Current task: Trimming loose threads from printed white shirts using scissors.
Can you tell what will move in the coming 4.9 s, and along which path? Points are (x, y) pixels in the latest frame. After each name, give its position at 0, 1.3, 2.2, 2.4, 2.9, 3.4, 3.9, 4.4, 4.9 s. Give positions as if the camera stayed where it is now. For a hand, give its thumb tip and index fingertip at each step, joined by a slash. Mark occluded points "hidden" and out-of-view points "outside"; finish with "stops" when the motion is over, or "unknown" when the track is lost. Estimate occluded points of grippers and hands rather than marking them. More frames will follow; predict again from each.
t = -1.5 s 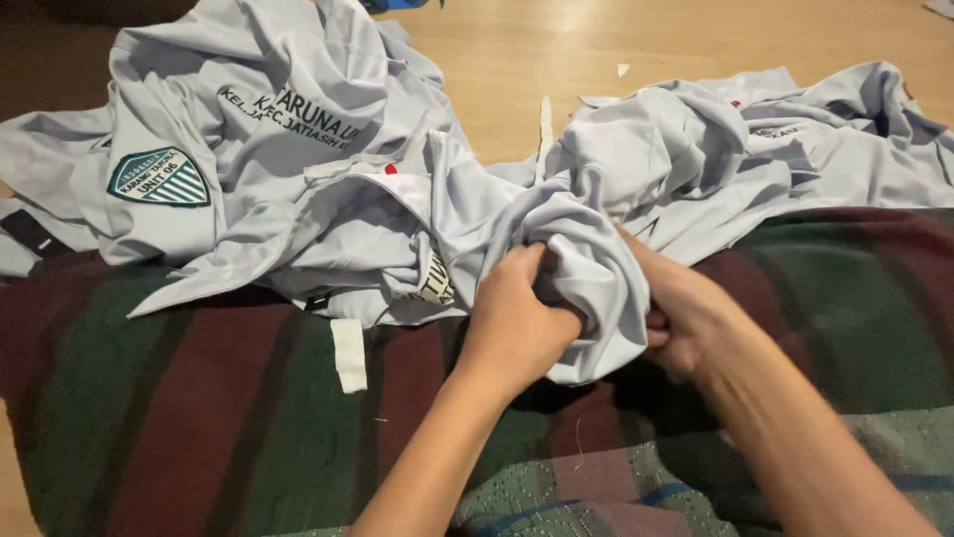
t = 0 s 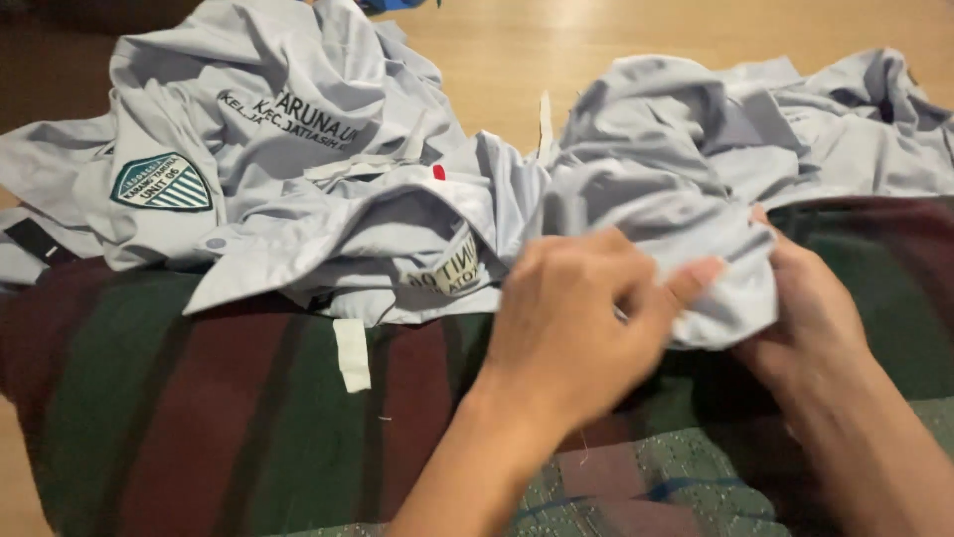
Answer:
white printed shirt: (492, 216) (487, 207) (489, 199) (485, 185) (453, 163) (467, 175) (467, 179) (460, 178) (473, 179)
black thread snips: hidden (658, 239) (740, 263) (836, 281) (680, 155) (652, 236) (652, 235) (745, 205) (779, 205)
left hand: (710, 271)/(634, 336) (612, 203)/(631, 214) (603, 198)/(607, 190) (537, 183)/(543, 168) (580, 103)/(552, 9) (560, 181)/(567, 221) (643, 196)/(616, 230) (663, 190)/(607, 150) (592, 177)/(601, 205)
right hand: (739, 209)/(706, 210) (626, 270)/(619, 282) (670, 245)/(683, 286) (745, 300)/(779, 354) (627, 164)/(640, 160) (582, 241)/(599, 243) (614, 243)/(627, 252) (706, 161)/(707, 228) (707, 206)/(718, 179)

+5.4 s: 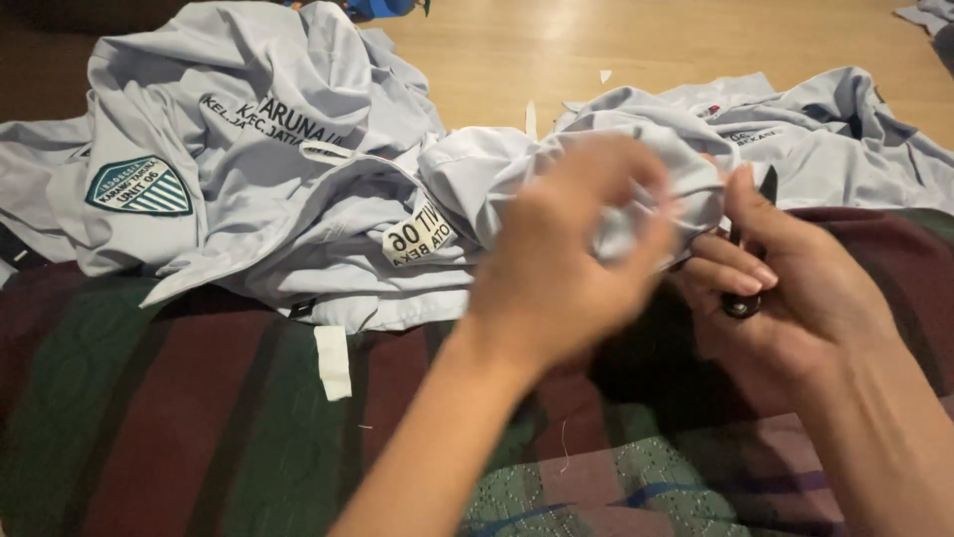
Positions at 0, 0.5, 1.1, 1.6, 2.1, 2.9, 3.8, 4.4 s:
white printed shirt: (455, 186) (462, 193) (459, 188) (445, 183) (453, 183) (458, 188) (463, 189) (463, 153)
black thread snips: (751, 239) (732, 192) (662, 234) (674, 169) (731, 185) hidden (596, 247) (843, 176)
left hand: (672, 211)/(670, 210) (629, 269)/(606, 249) (580, 240)/(574, 248) (561, 181)/(569, 201) (534, 129)/(558, 178) (604, 159)/(588, 209) (594, 192)/(570, 248) (434, 171)/(440, 184)
right hand: (734, 172)/(737, 183) (673, 175)/(678, 196) (622, 241)/(625, 223) (632, 157)/(646, 174) (640, 156)/(638, 187) (666, 144)/(640, 178) (609, 272)/(606, 245) (755, 154)/(759, 180)

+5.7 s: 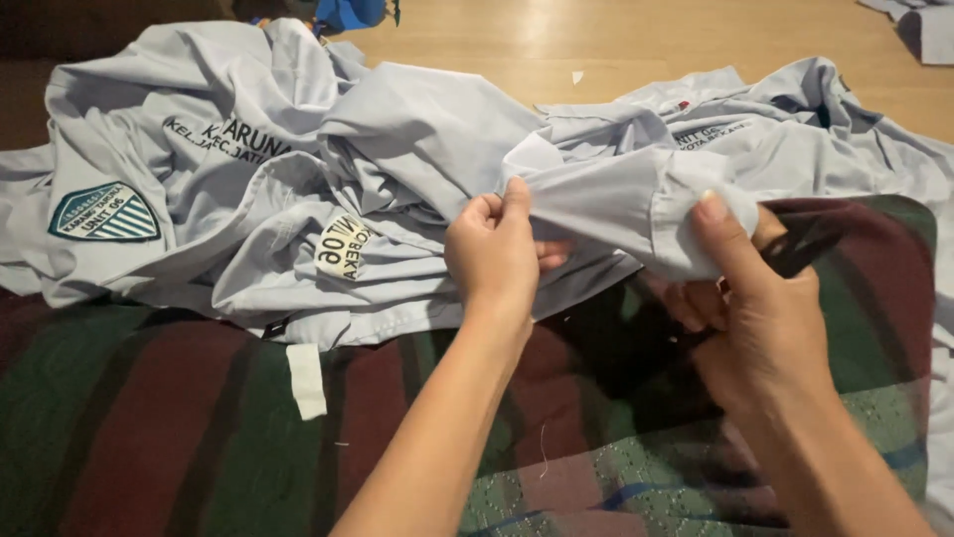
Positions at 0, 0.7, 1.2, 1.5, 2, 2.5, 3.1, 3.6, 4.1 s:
black thread snips: (787, 254) (730, 234) (748, 198) (724, 199) (752, 198) (717, 210) (719, 234) (704, 238) (740, 225)
left hand: (518, 180)/(520, 222) (628, 201)/(633, 185) (567, 172)/(564, 178) (625, 172)/(553, 148) (589, 150)/(611, 163) (594, 217)/(576, 189) (591, 207)/(580, 231) (612, 206)/(573, 253) (598, 214)/(557, 258)
right hand: (703, 204)/(706, 229) (639, 235)/(682, 172) (733, 136)/(703, 242) (689, 159)/(671, 227) (695, 162)/(727, 136) (621, 193)/(633, 164) (662, 197)/(660, 216) (651, 211)/(648, 200) (710, 190)/(705, 192)

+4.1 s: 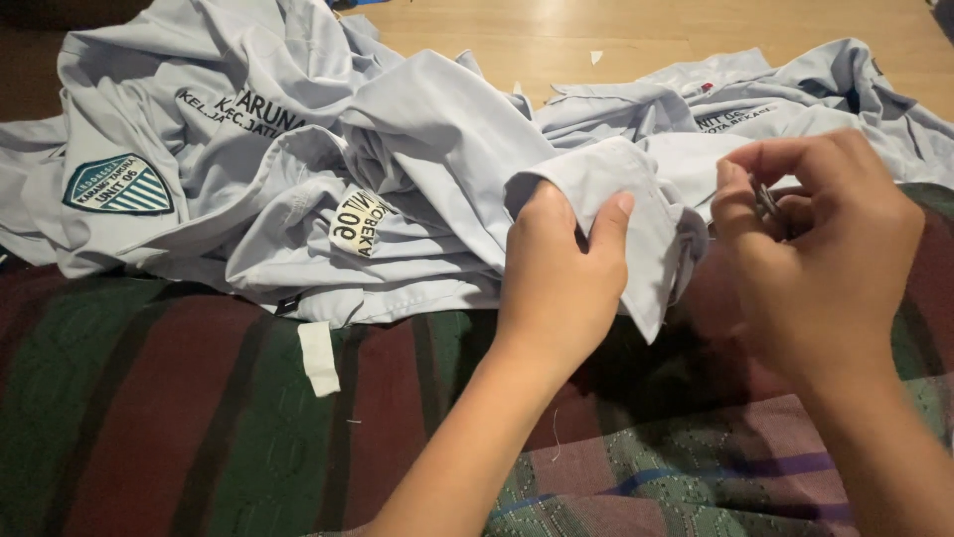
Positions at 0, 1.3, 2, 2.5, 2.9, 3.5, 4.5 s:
black thread snips: (768, 209) (660, 204) (714, 182) (687, 185) (678, 180) (760, 220) (678, 197)
left hand: (619, 197)/(575, 242) (617, 179)/(602, 158) (624, 198)/(614, 200) (652, 198)/(651, 208) (652, 207)/(652, 166) (636, 261)/(650, 252) (623, 199)/(619, 156)
right hand: (737, 173)/(732, 174) (650, 224)/(666, 188) (696, 192)/(715, 158) (683, 200)/(690, 157) (669, 201)/(681, 165) (672, 189)/(667, 186) (647, 208)/(679, 139)

